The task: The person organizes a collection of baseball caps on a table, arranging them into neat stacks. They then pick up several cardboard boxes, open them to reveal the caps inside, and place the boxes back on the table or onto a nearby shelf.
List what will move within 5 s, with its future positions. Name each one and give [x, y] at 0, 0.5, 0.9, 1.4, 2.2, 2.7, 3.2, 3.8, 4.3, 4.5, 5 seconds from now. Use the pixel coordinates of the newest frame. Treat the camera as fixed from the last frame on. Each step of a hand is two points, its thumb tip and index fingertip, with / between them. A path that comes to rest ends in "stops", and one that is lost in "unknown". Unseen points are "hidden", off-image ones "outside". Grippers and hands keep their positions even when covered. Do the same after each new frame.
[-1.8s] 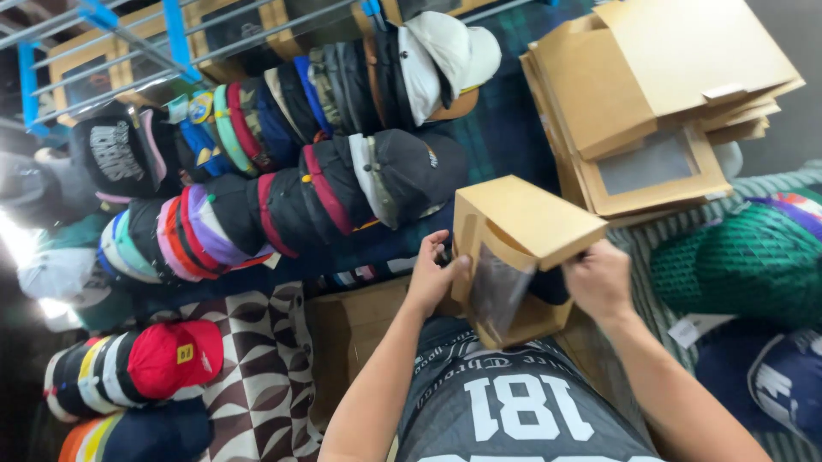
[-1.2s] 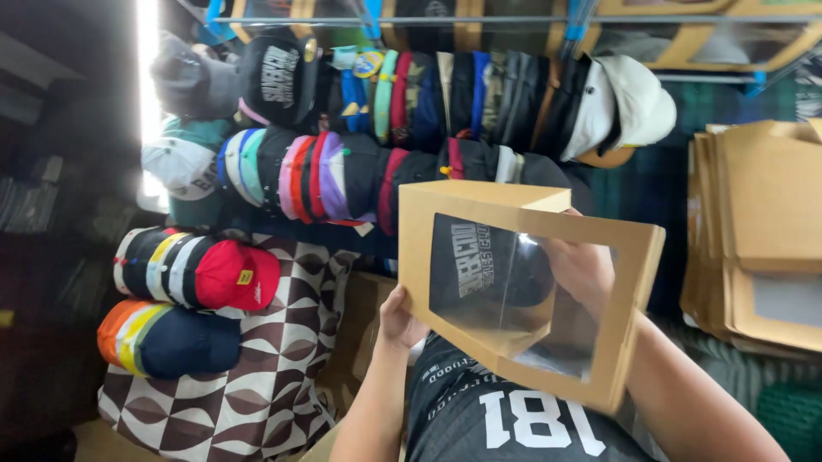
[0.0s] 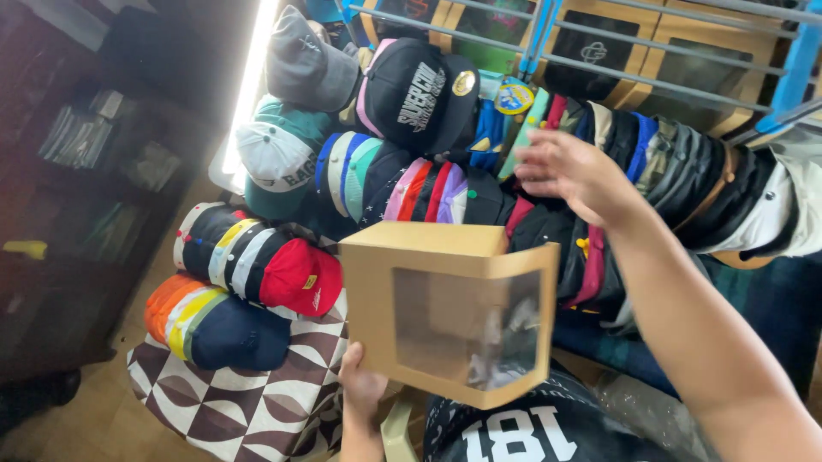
brown cardboard window box: [447, 308] outside outside outside outside outside [812, 424] outside outside outside outside
left hand: [377, 350]/[372, 345] [727, 399]/[763, 301] [745, 461]/outside outside/[796, 435] [752, 387]/[770, 371] [753, 369]/[734, 372] [697, 379]/[719, 371] [787, 429]/outside outside outside/[818, 341] [784, 305]/[777, 208]
right hand: [547, 148]/[528, 135] outside outside [785, 455]/[785, 438] outside outside outside outside outside outside outside

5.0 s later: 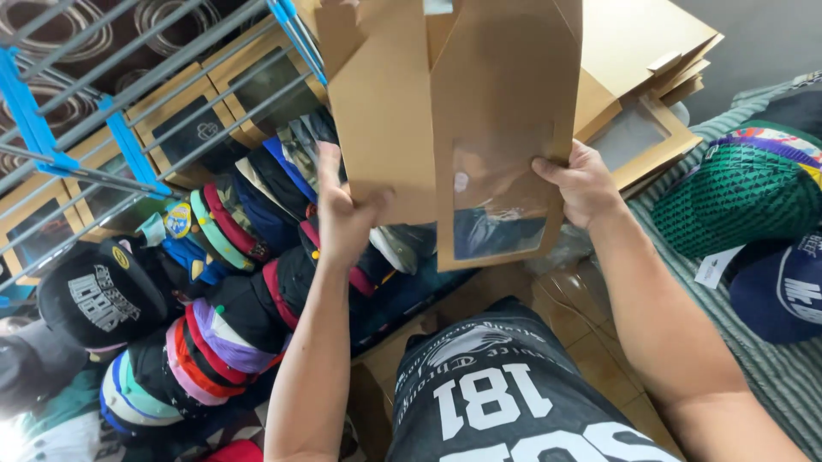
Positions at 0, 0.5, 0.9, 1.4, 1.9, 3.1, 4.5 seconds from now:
brown cardboard window box: [456, 128] [459, 119] outside [609, 96] [608, 89] stops
brown cardboard window box: hidden hidden outside outside outside outside [525, 218]
white, red and tan cap: hidden hidden outside outside outside outside [517, 219]
left hand: [394, 188]/[333, 141] [387, 183]/[367, 176] [455, 142]/[432, 119] [511, 188]/[498, 168] [413, 109]/[388, 96] [336, 39]/[312, 10] [516, 261]/[504, 220]
right hand: [524, 161]/[532, 143] [542, 157]/[546, 141] outside [535, 134]/[554, 108] [510, 49]/[519, 13] [405, 14]/outside [543, 200]/[558, 161]

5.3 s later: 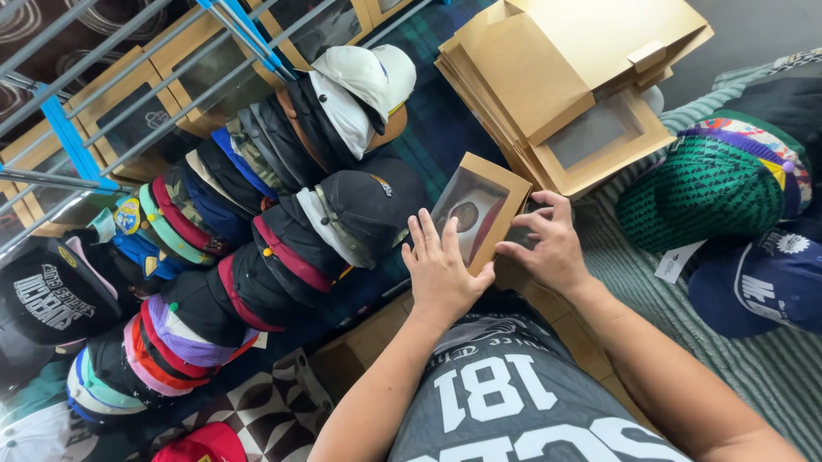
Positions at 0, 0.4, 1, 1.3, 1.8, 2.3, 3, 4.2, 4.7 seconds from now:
brown cardboard window box: [475, 216] [479, 208] [474, 221] [534, 256] [372, 247] [221, 442] outside [451, 256] [473, 255]
white, red and tan cap: [470, 218] [471, 215] [479, 229] [506, 226] [387, 215] [176, 224] [49, 315] stops
left hand: [491, 270]/[451, 220] [492, 260]/[452, 213] [452, 200]/[436, 162] [384, 239]/[379, 215] [296, 334]/[291, 299] outside outside [477, 302]/[429, 252] [452, 276]/[445, 241]
right hand: [498, 245]/[514, 223] [514, 242]/[514, 235] [493, 236]/[511, 233] [532, 215]/[528, 211] [433, 160]/[428, 152] [237, 176]/[255, 182] [93, 293]/[107, 269] [462, 277]/[474, 236] [486, 284]/[502, 246]

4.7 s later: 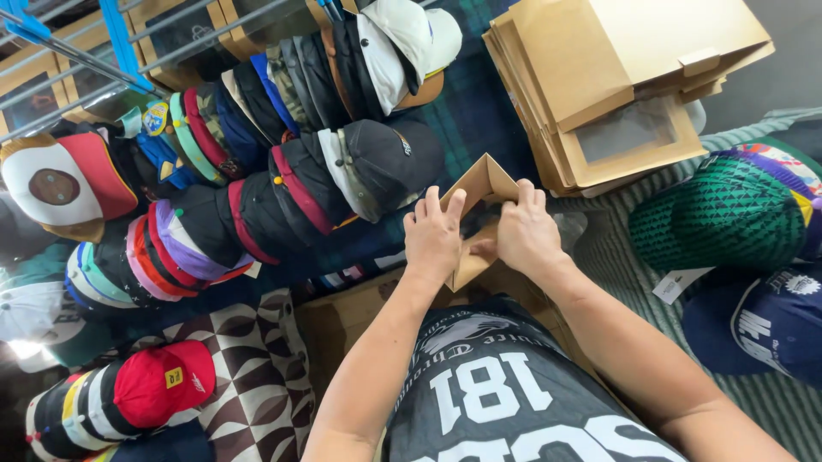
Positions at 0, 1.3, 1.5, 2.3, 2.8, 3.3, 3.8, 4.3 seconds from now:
brown cardboard window box: [482, 216] [473, 204] [459, 162] [433, 124] [692, 53] [632, 74] [646, 73] [646, 73]
left hand: [456, 237]/[457, 198] [412, 213]/[364, 202] [397, 183]/[340, 171] [327, 140]/[330, 149] [377, 101]/[371, 92] [437, 166]/[428, 150] [439, 124]/[430, 111] [388, 157]/[378, 148]
right hand: [488, 251]/[513, 217] [532, 170]/[570, 134] [540, 161]/[539, 129] [507, 180]/[507, 174] outside [565, 132]/[567, 119] outside outside

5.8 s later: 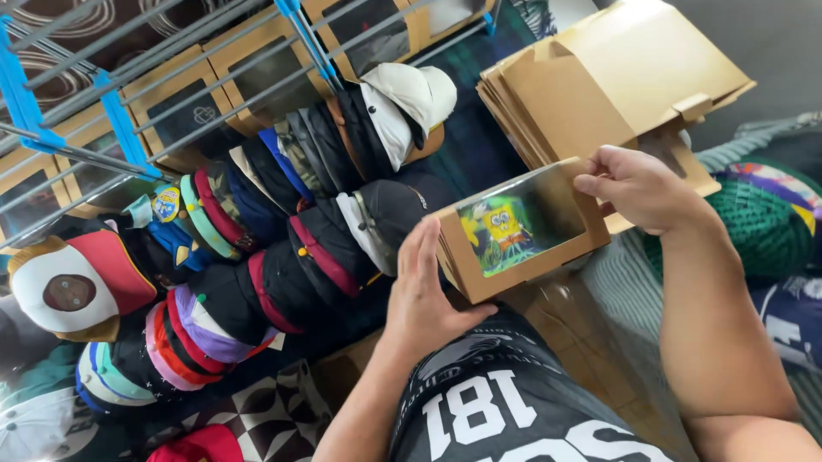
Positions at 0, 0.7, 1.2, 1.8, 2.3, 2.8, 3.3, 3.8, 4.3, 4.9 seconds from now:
brown cardboard window box: [520, 228] [478, 228] [458, 238] [450, 236] [445, 230] [449, 231] [455, 247] [475, 261] [517, 247] [454, 281]
green SpongeBob cap: [503, 234] [478, 243] [477, 244] [483, 244] [487, 240] [491, 241] [509, 259] [517, 262] [520, 266] [424, 311]
left hand: [492, 307]/[431, 221] [492, 306]/[454, 243] [499, 294]/[459, 244] [500, 274]/[455, 235] [508, 285]/[477, 212] [517, 280]/[484, 204] [515, 265]/[475, 214] [548, 292]/[489, 243] [512, 313]/[438, 263] [357, 390]/[326, 347]
right hand: [579, 180]/[591, 190] [525, 247]/[527, 232] [517, 276]/[534, 256] [529, 273]/[535, 265] [523, 270]/[530, 241] [531, 255]/[539, 254] [525, 258]/[538, 251] [531, 280]/[545, 263] [543, 250]/[558, 250] [440, 275]/[439, 270]

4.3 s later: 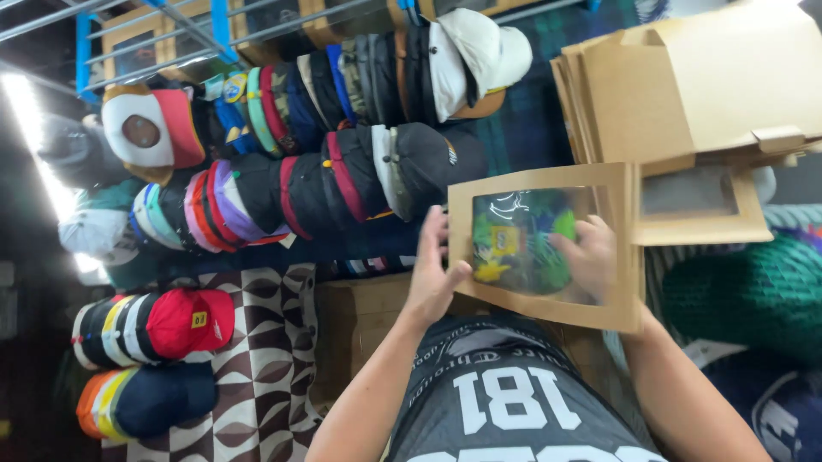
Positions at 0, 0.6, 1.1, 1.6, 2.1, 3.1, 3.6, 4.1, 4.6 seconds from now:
brown cardboard window box: [542, 244] [418, 245] [170, 346] [255, 345] [241, 240] [509, 216] [488, 230] [484, 219] [472, 222]
green SpongeBob cap: [520, 246] [395, 241] [235, 131] [145, 123] [156, 126] stops
left hand: [474, 266]/[434, 206] [324, 290]/[316, 249] [156, 400]/[164, 380] [206, 404]/[227, 383] [163, 273]/[200, 222] [501, 264]/[489, 225] [476, 231]/[488, 201] [454, 188]/[456, 179] [451, 269]/[447, 210]
right hand: [549, 238]/[564, 244] [429, 216]/[432, 212] [293, 118]/[295, 121] [190, 134]/[204, 119] [274, 119]/[296, 108] [512, 269]/[508, 225] [522, 278]/[504, 241] [515, 256]/[507, 235] [507, 276]/[500, 228]

